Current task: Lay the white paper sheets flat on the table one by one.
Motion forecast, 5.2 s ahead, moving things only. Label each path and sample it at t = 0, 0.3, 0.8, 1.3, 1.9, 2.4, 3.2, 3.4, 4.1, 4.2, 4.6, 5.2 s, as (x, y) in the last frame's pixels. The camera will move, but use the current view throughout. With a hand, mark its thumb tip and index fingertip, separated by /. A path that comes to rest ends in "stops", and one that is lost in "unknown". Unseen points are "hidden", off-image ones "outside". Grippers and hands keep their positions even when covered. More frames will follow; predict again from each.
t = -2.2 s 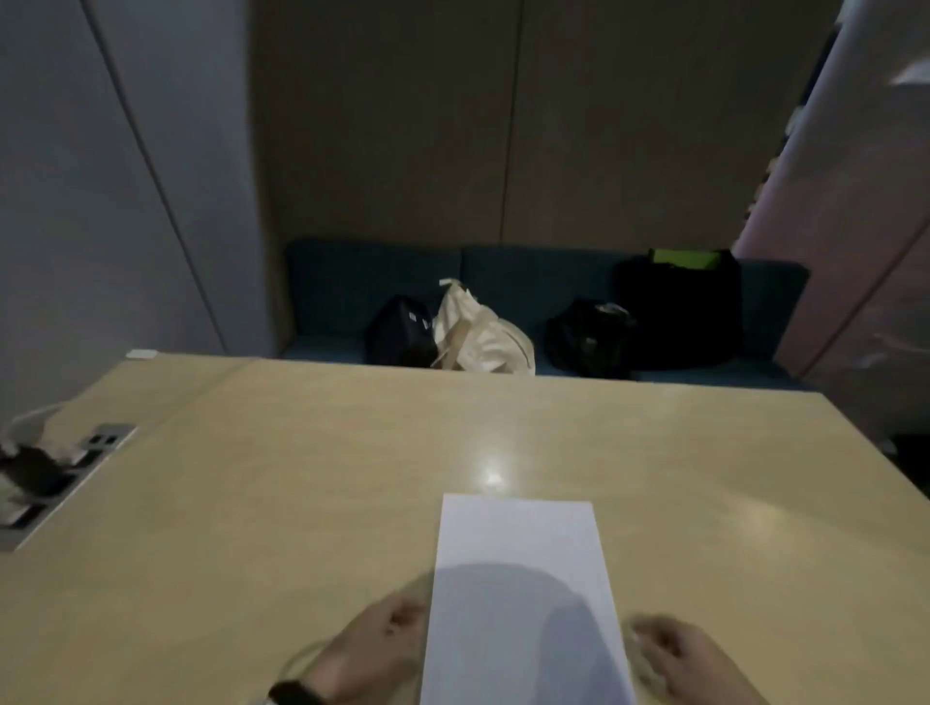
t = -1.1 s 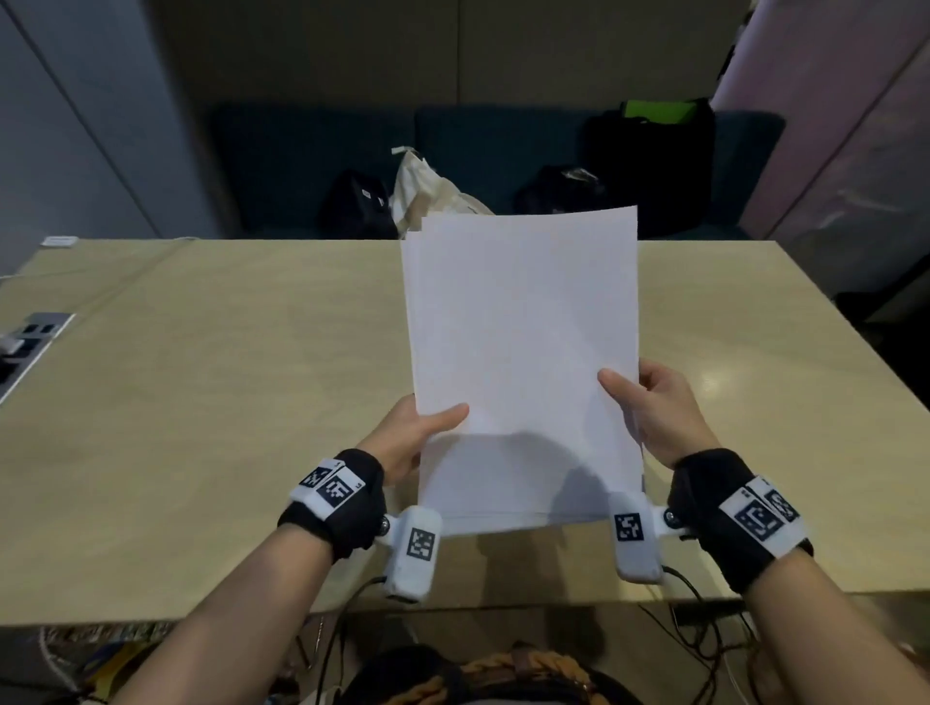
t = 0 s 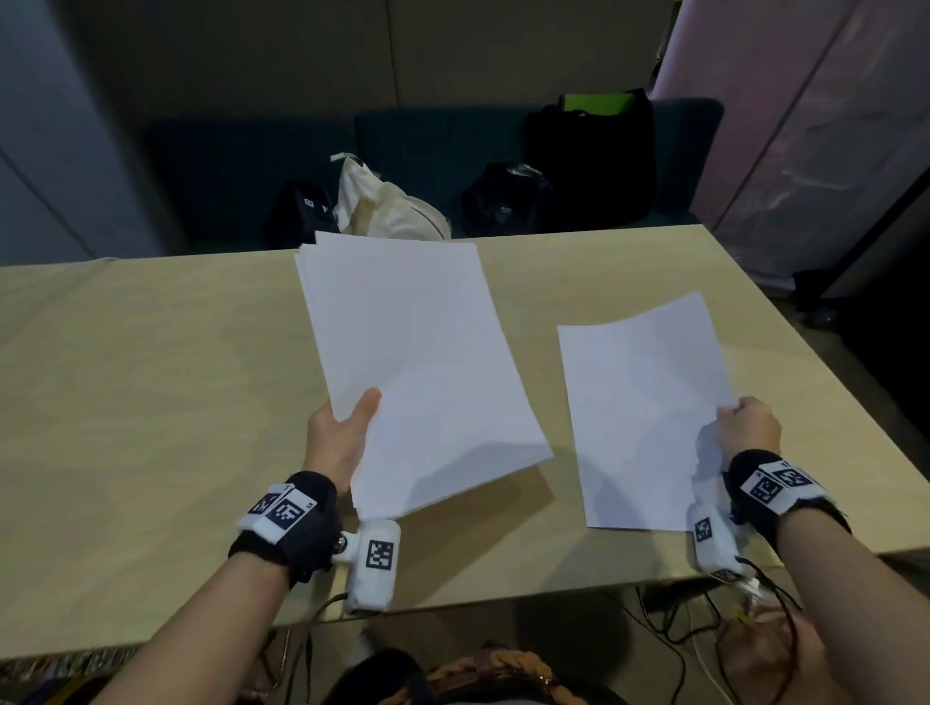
stack of white paper: (417, 363) (424, 367) (488, 393) (507, 397) (524, 395) (524, 397) (529, 367) (502, 359) (456, 322) (463, 313) (491, 303) (512, 305)
white paper sheet: (650, 419) (681, 436) (758, 428) (784, 428) stops
white paper sheet: hidden hidden hidden hidden hidden hidden (537, 364) (515, 350) (602, 248) (611, 248) (623, 282) (634, 275)
left hand: (376, 390)/(372, 387) (385, 393)/(380, 389) (443, 412)/(439, 408) (465, 412)/(461, 405) (481, 409)/(476, 402) (479, 410)/(474, 405) (486, 383)/(480, 374) (461, 371)/(454, 364) (424, 332)/(419, 332) (430, 326)/(422, 325) (460, 317)/(453, 320) (485, 314)/(475, 314)
right hand: (731, 414)/(730, 420) (656, 433)/(661, 415) (702, 459)/(702, 432) (736, 463)/(735, 433) (744, 470)/(742, 438) (746, 471)/(743, 441) (628, 414)/(647, 409) (607, 388)/(618, 387) (687, 297)/(676, 294) (694, 284)/(684, 281) (696, 277)/(702, 275) (661, 312)/(646, 309)

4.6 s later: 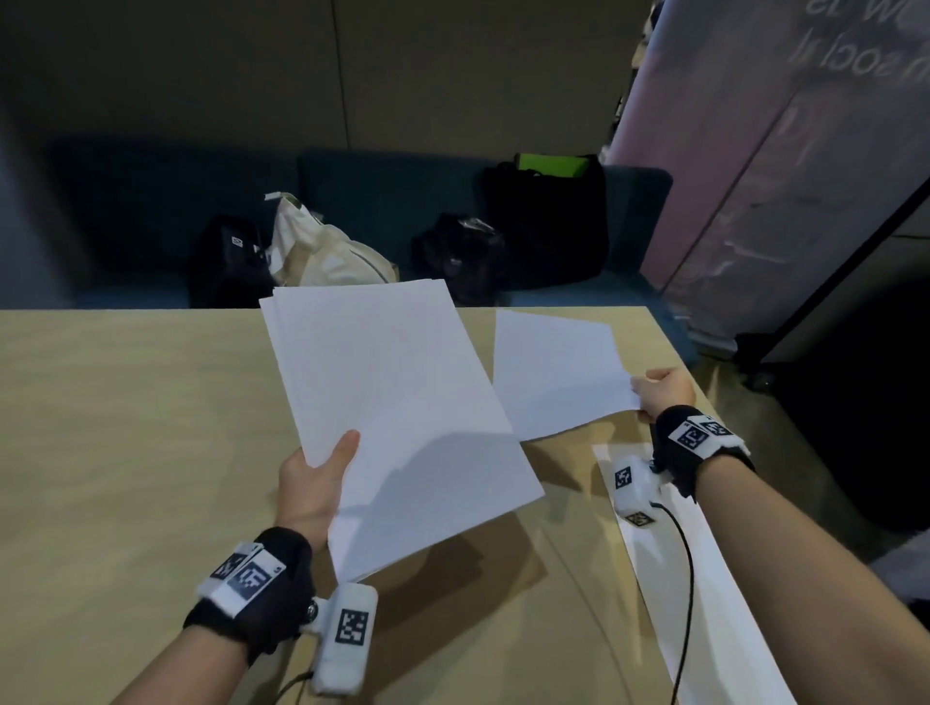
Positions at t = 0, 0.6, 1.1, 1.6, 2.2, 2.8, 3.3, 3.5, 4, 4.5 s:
stack of white paper: (395, 416) (421, 418) (420, 409) (440, 398) (442, 407) (444, 409) (449, 409) (450, 405) (417, 432) (334, 452)
white paper sheet: (559, 374) (568, 371) (579, 354) (604, 352) (625, 364) stops
white paper sheet: hidden hidden hidden hidden hidden hidden hidden hidden (432, 425) (452, 454)
left hand: (355, 434)/(351, 430) (387, 429)/(380, 423) (389, 423)/(381, 414) (403, 413)/(399, 407) (406, 422)/(401, 417) (407, 423)/(401, 416) (411, 423)/(406, 415) (412, 422)/(406, 415) (370, 438)/(364, 432) (288, 467)/(291, 459)
right hand: (634, 380)/(640, 377) (596, 417)/(581, 410) (582, 408)/(577, 406) (595, 411)/(585, 404) (631, 426)/(616, 419) (626, 423)/(613, 419) (606, 400)/(600, 397) (540, 410)/(546, 407) (527, 433)/(537, 416) (545, 472)/(547, 498)

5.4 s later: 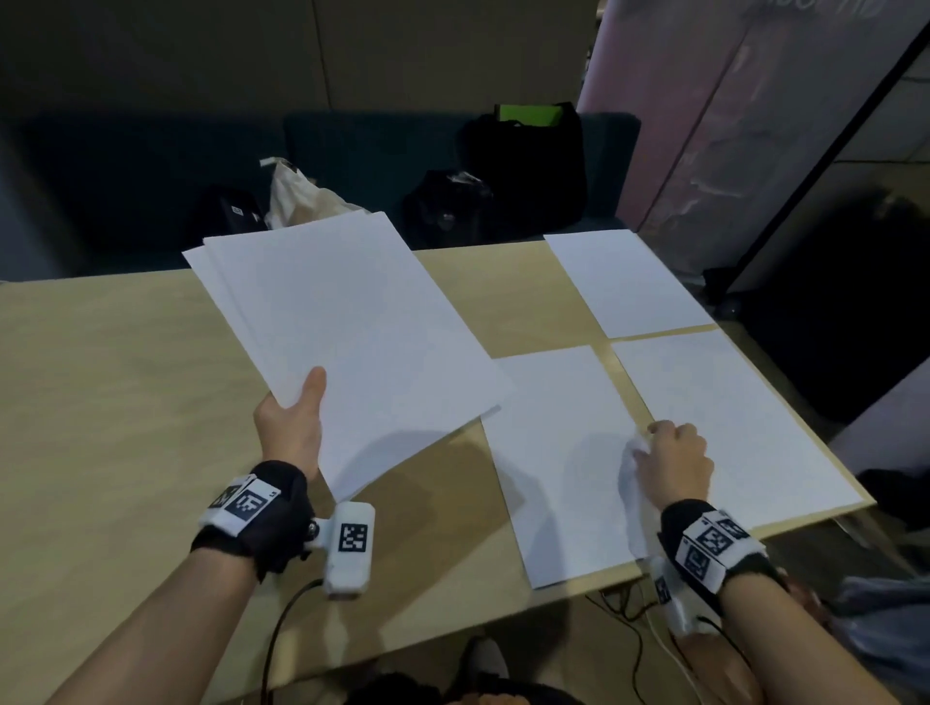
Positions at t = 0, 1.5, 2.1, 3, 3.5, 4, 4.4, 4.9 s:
stack of white paper: (346, 337) (420, 380) (423, 366) (358, 325) (347, 315) (374, 305) stops
white paper sheet: (570, 458) (602, 454) (596, 466) stops
white paper sheet: hidden hidden hidden hidden (365, 311) (401, 292) (408, 281) (411, 287)
left hand: (320, 366)/(311, 363) (389, 402)/(381, 397) (393, 387)/(385, 383) (330, 347)/(327, 346) (312, 330)/(312, 334) (343, 320)/(344, 323) (349, 314)/(349, 318) (353, 319)/(346, 320)
right hand: (644, 451)/(655, 435) (560, 498)/(562, 452) (581, 380)/(562, 389) (485, 357)/(494, 347) (479, 330)/(480, 332) (526, 285)/(534, 310) (526, 268)/(540, 292) (520, 279)/(523, 272)

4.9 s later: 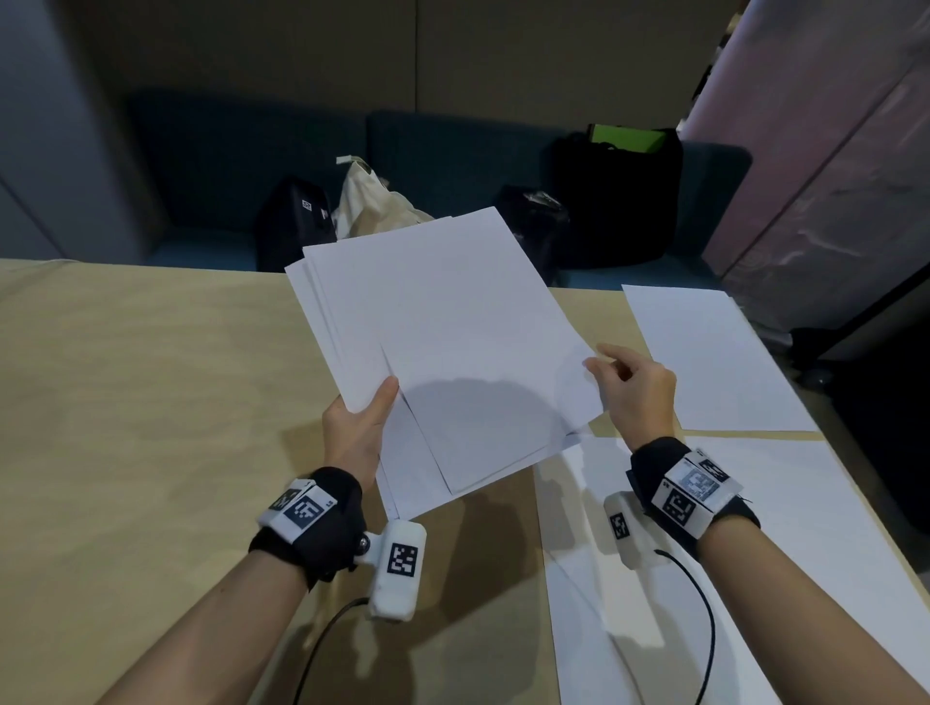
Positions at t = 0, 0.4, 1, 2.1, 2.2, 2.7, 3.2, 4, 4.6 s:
stack of white paper: (427, 363) (422, 361) (421, 367) (358, 342) (352, 341) (364, 349) (377, 357) (391, 363) (393, 364)
white paper sheet: (465, 342) (457, 339) (456, 338) (568, 288) (568, 319) (565, 345) (568, 345) (584, 352) (589, 354)
left hand: (393, 378)/(387, 374) (387, 377)/(381, 373) (383, 367)/(384, 374) (328, 375)/(321, 373) (322, 372)/(315, 371) (331, 377)/(323, 377) (342, 385)/(333, 385) (354, 391)/(345, 387) (355, 391)/(348, 385)
right hand: (594, 357)/(597, 347) (576, 365)/(579, 354) (585, 347)/(580, 355) (647, 347)/(647, 344) (643, 356)/(643, 351) (641, 366)/(653, 370) (546, 405)/(543, 395) (567, 427)/(562, 407) (575, 428)/(569, 410)

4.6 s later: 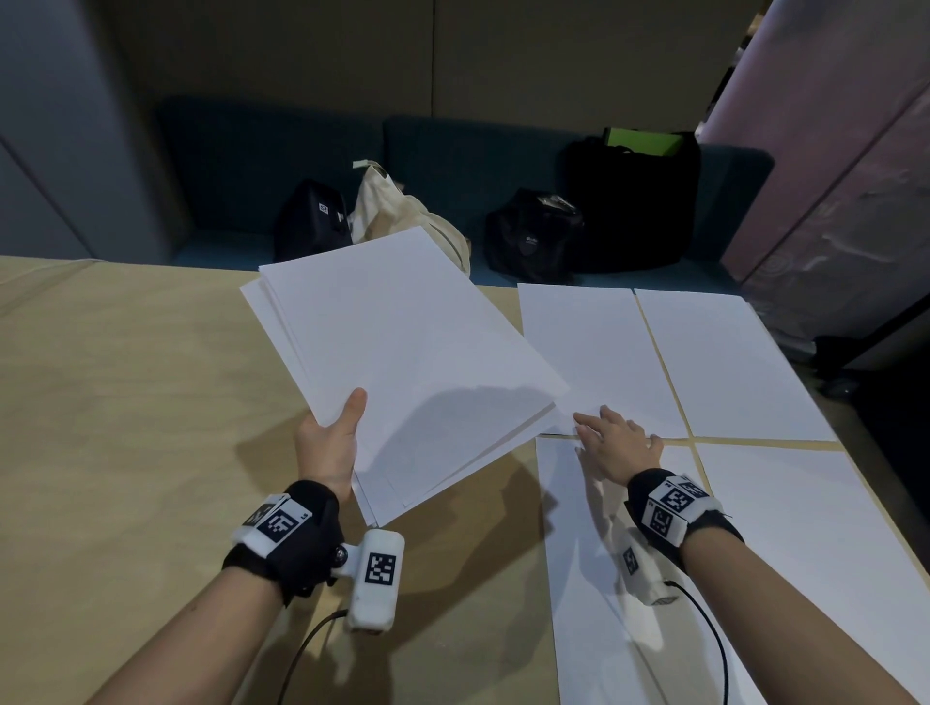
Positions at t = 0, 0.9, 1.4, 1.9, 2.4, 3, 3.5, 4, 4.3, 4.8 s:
stack of white paper: (400, 363) (400, 367) (403, 378) (410, 395) (348, 397) (204, 383) (251, 391) (262, 388) (260, 389) (269, 387)
white paper sheet: hidden hidden hidden hidden (409, 335) (392, 351) (352, 351) (361, 357) (355, 359) (368, 479)
left hand: (362, 389)/(355, 384) (362, 394)/(352, 387) (361, 404)/(354, 397) (364, 415)/(356, 406) (311, 414)/(307, 406) (162, 408)/(161, 412) (204, 413)/(210, 414) (217, 411)/(223, 413) (214, 411)/(219, 413) (217, 404)/(225, 407)
right hand: (582, 432)/(577, 413) (573, 481)/(596, 451) (572, 500)/(592, 461) (537, 418)/(546, 423) (540, 392)/(546, 391) (502, 388)/(516, 379) (442, 406)/(441, 389) (428, 423)/(427, 404) (424, 423)/(423, 406) (414, 380)/(411, 392)

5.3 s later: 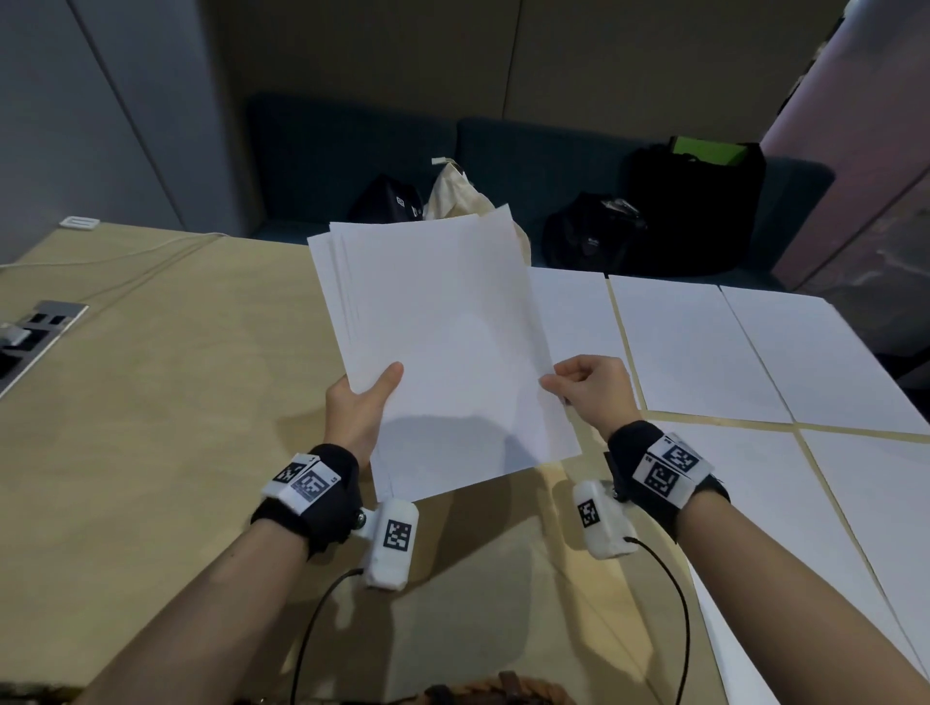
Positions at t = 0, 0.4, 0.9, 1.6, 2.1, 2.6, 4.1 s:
stack of white paper: (433, 358) (408, 368) (331, 370) (298, 373) (328, 391) (324, 403) (385, 389)
white paper sheet: (453, 349) (522, 354) (569, 511) (583, 548) (581, 549) (572, 535) (559, 546)
left hand: (398, 364)/(392, 359) (386, 385)/(380, 379) (312, 418)/(298, 412) (278, 430)/(267, 430) (298, 444)/(289, 440) (297, 455)/(283, 451) (350, 405)/(341, 402)
right hand: (543, 379)/(552, 376) (604, 402)/(604, 409) (651, 554)/(651, 556) (680, 588)/(683, 585) (678, 572)/(706, 556) (585, 602)/(587, 528) (551, 406)/(555, 414)

